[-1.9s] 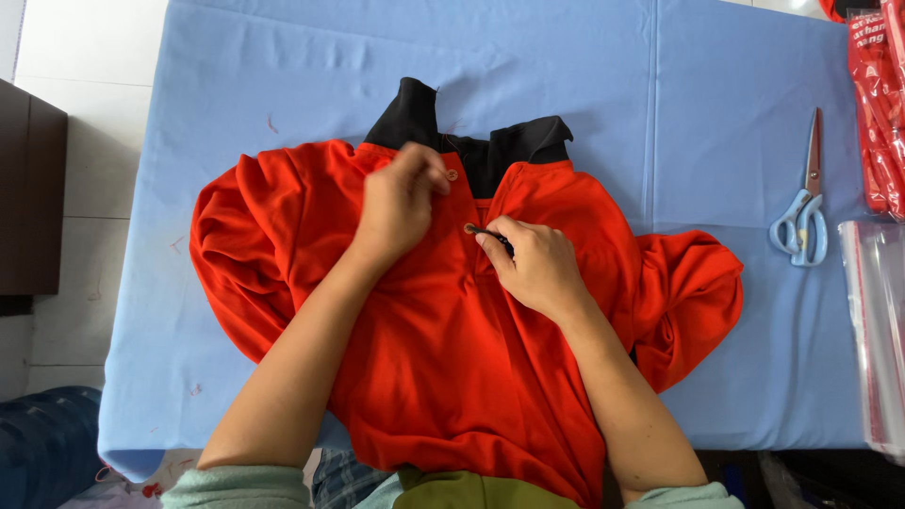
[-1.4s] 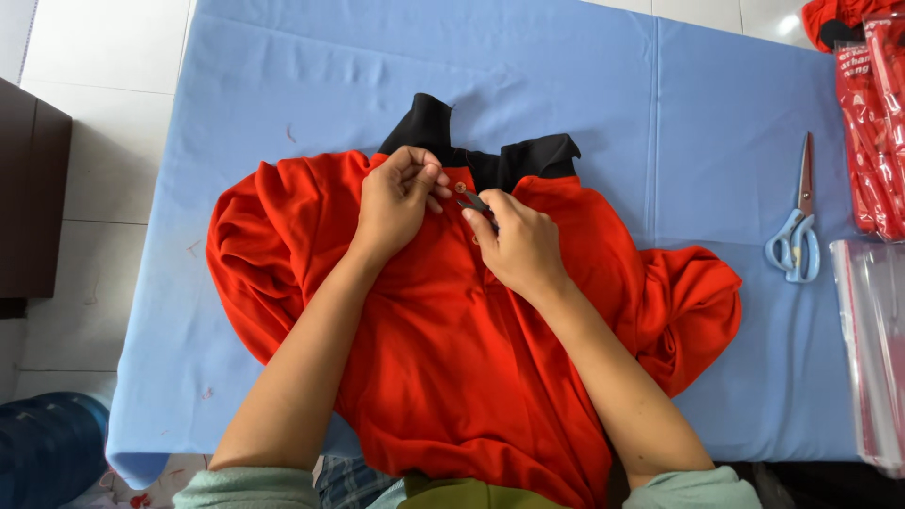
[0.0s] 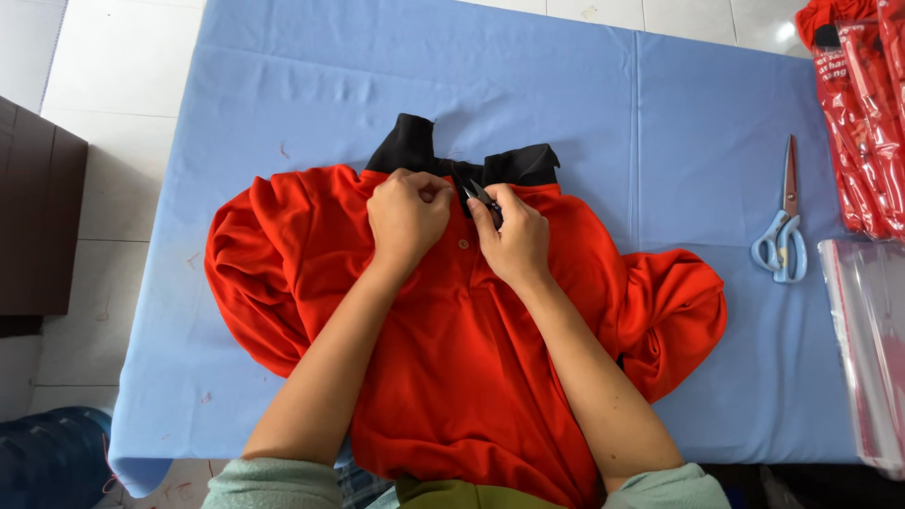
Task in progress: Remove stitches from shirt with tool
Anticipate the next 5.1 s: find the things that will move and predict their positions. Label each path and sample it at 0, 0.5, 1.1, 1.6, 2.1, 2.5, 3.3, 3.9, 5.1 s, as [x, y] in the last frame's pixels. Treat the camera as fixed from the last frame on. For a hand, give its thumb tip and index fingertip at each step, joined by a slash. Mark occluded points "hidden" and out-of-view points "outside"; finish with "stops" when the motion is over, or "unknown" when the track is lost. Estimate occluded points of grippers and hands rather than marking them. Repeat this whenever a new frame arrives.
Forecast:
small black thread snips: [485, 201] [463, 203] [460, 202] [455, 203] [519, 186] [499, 223] [483, 195] [464, 199] [527, 179]
left hand: [447, 194]/[445, 189] [436, 190]/[440, 187] [433, 189]/[438, 189] [432, 189]/[437, 190] [80, 143]/[93, 129] [399, 152]/[407, 144] [429, 168]/[432, 171] [424, 168]/[424, 173] [421, 242]/[426, 239]
right hand: [471, 201]/[481, 202] [452, 208]/[467, 204] [451, 206]/[466, 203] [454, 211]/[464, 209] [521, 164]/[505, 172] [477, 233]/[469, 223] [469, 195]/[475, 196] [450, 206]/[460, 194] [532, 153]/[506, 160]

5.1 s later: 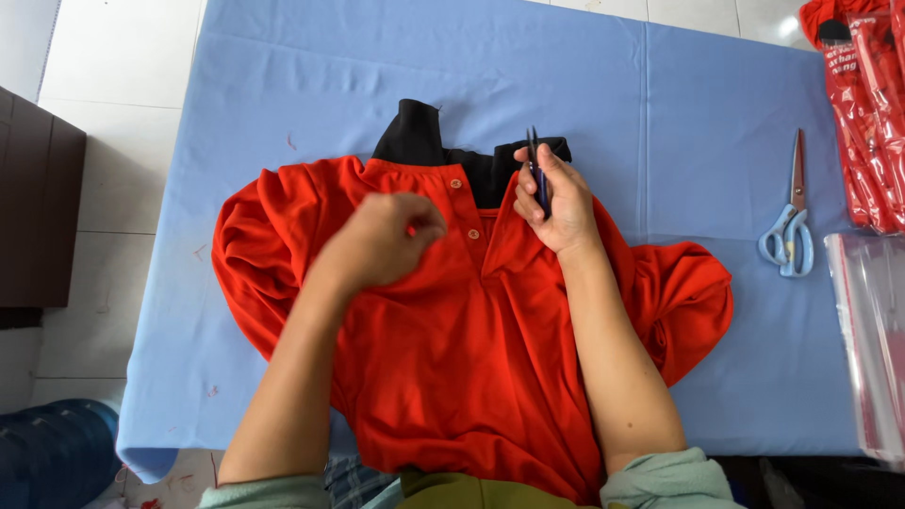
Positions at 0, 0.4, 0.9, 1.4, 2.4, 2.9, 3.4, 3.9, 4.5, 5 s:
small black thread snips: [537, 173] [536, 228] [546, 228] [538, 225] [545, 222] [549, 233] [538, 224] [534, 259] [502, 296] [528, 269]
left hand: [433, 236]/[436, 233] [453, 274]/[449, 264] [333, 216]/[332, 198] unknown
right hand: [543, 146]/[517, 153] [534, 206]/[520, 202] [543, 211]/[526, 213] [535, 207]/[520, 217] [542, 205]/[526, 209] [546, 203]/[529, 209] [537, 208]/[521, 220] [502, 275]/[512, 254] [483, 301]/[478, 293] [504, 273]/[499, 273]

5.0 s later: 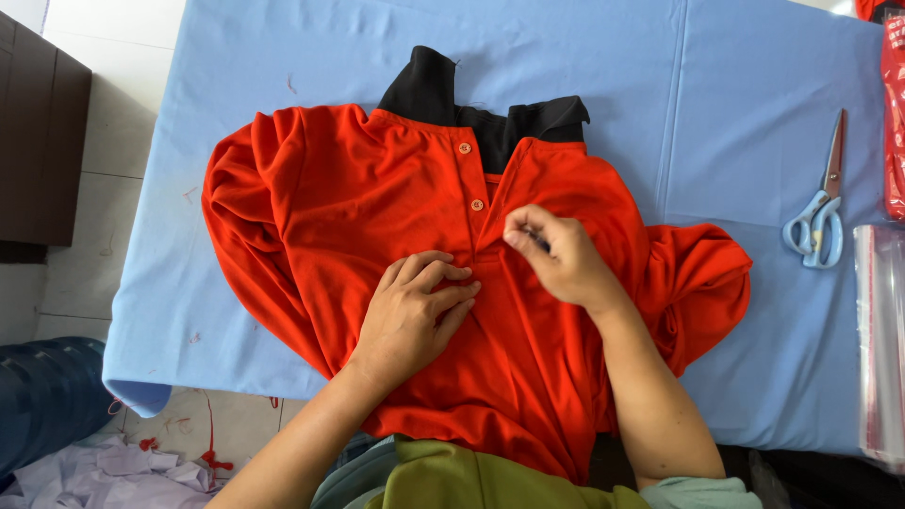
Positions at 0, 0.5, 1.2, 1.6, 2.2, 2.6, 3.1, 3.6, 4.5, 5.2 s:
red polo shirt with black collar: [465, 273] [465, 273] [465, 273] [465, 273] [465, 273] [480, 269] [532, 200] [486, 246] [479, 248] [478, 246]
small black thread snips: [534, 236] [565, 259] [514, 257] [552, 264] [527, 183] [619, 117] [865, 53] [641, 389] [550, 362] [563, 356]
left hand: [470, 300]/[469, 295] [471, 299]/[469, 297] [468, 299]/[468, 295] [469, 298]/[468, 297] [443, 188]/[450, 97] [443, 176]/[448, 117] outside [377, 326]/[374, 310] [413, 347]/[413, 345] [515, 336]/[502, 313]
right hand: [508, 239]/[503, 238] [528, 292]/[530, 294] [500, 254]/[503, 246] [526, 280]/[538, 297] [533, 185]/[509, 135] [585, 128]/[597, 117] [793, 36]/[833, 37] [623, 365]/[607, 351] [543, 325]/[544, 333] [532, 331]/[538, 340]

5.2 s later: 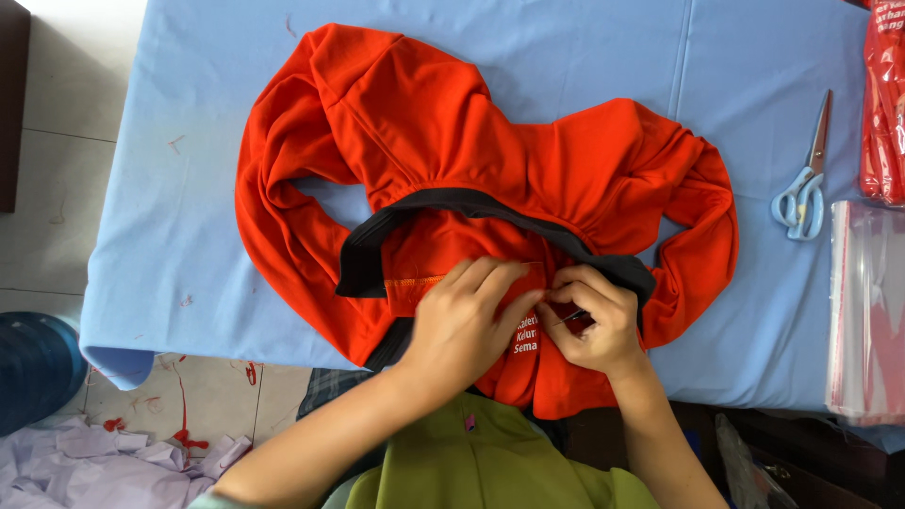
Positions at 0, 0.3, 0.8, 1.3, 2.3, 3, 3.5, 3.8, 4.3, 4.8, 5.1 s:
small black thread snips: [574, 317] [589, 307] [597, 307] [583, 292] [543, 271] [539, 275] [536, 282] [534, 283] [558, 278] [563, 278] [569, 295]
left hand: [531, 295]/[518, 273] [539, 280]/[528, 259] [528, 247]/[524, 246] [517, 241]/[510, 244] [522, 242]/[519, 243] [524, 251]/[522, 256] [522, 246]/[520, 254] [523, 246]/[522, 254] [517, 254]/[516, 259] [501, 298]/[501, 300] [493, 285]/[492, 294]
right hand: [543, 293]/[549, 302] [553, 292]/[553, 297] [559, 289]/[556, 290] [543, 281]/[542, 279] [537, 278]/[547, 276] [534, 281]/[540, 284] [529, 288]/[538, 292] [526, 289]/[536, 294] [546, 280]/[543, 286] [551, 280]/[541, 290] [556, 293]/[552, 292]

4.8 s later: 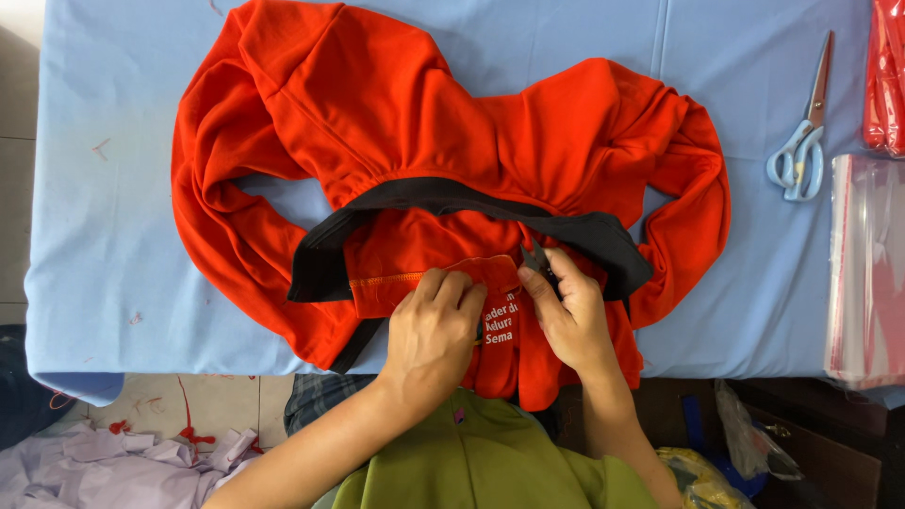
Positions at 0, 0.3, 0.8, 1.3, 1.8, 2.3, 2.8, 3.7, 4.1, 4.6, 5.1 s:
red polo shirt with black collar: [447, 198] [445, 199] [438, 200] [437, 200] [437, 198] [431, 199] [433, 200] [434, 201] [428, 202] stops
small black thread snips: [540, 264] [546, 284] [524, 284] [527, 282] [523, 283] [515, 288] [509, 287] [450, 300] [464, 298] [444, 303] [375, 307]
left hand: [476, 291]/[477, 293] [464, 279]/[465, 288] [395, 249]/[409, 263] [439, 285]/[455, 295] [429, 277]/[444, 282] [426, 277]/[426, 288] [422, 282]/[418, 285] [426, 285]/[415, 294] [370, 275]/[376, 287] [320, 285]/[328, 295] [333, 286]/[339, 300]
right hand: [528, 269]/[518, 278] [532, 283]/[529, 282] [508, 283]/[507, 289] [510, 281]/[508, 286] [506, 282]/[506, 287] [498, 287]/[506, 275] [493, 286]/[502, 271] [446, 311]/[454, 303] [451, 303]/[454, 300] [432, 318]/[443, 294] [374, 319]/[389, 312]

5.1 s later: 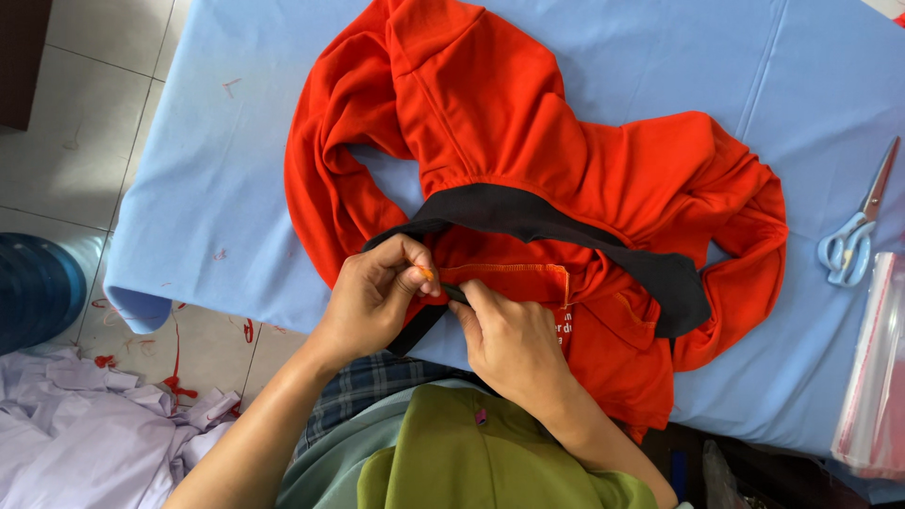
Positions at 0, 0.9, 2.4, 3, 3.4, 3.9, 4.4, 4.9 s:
small black thread snips: [455, 294] [529, 279] [445, 294] [537, 302] [533, 286] [580, 294] [641, 306] [393, 295]
left hand: [431, 266]/[433, 280] [437, 277]/[429, 291] [417, 285]/[414, 295] [300, 255]/[307, 273] [233, 411]/[229, 426] [416, 390]/[404, 386] [359, 279]/[349, 265] [343, 264]/[347, 271]
right hand: [454, 305]/[466, 303] [519, 280]/[509, 283] [435, 301]/[451, 300] [528, 281]/[510, 285] [528, 280]/[515, 289] [603, 291]/[555, 313] [649, 304]/[612, 320] [396, 301]/[395, 289]

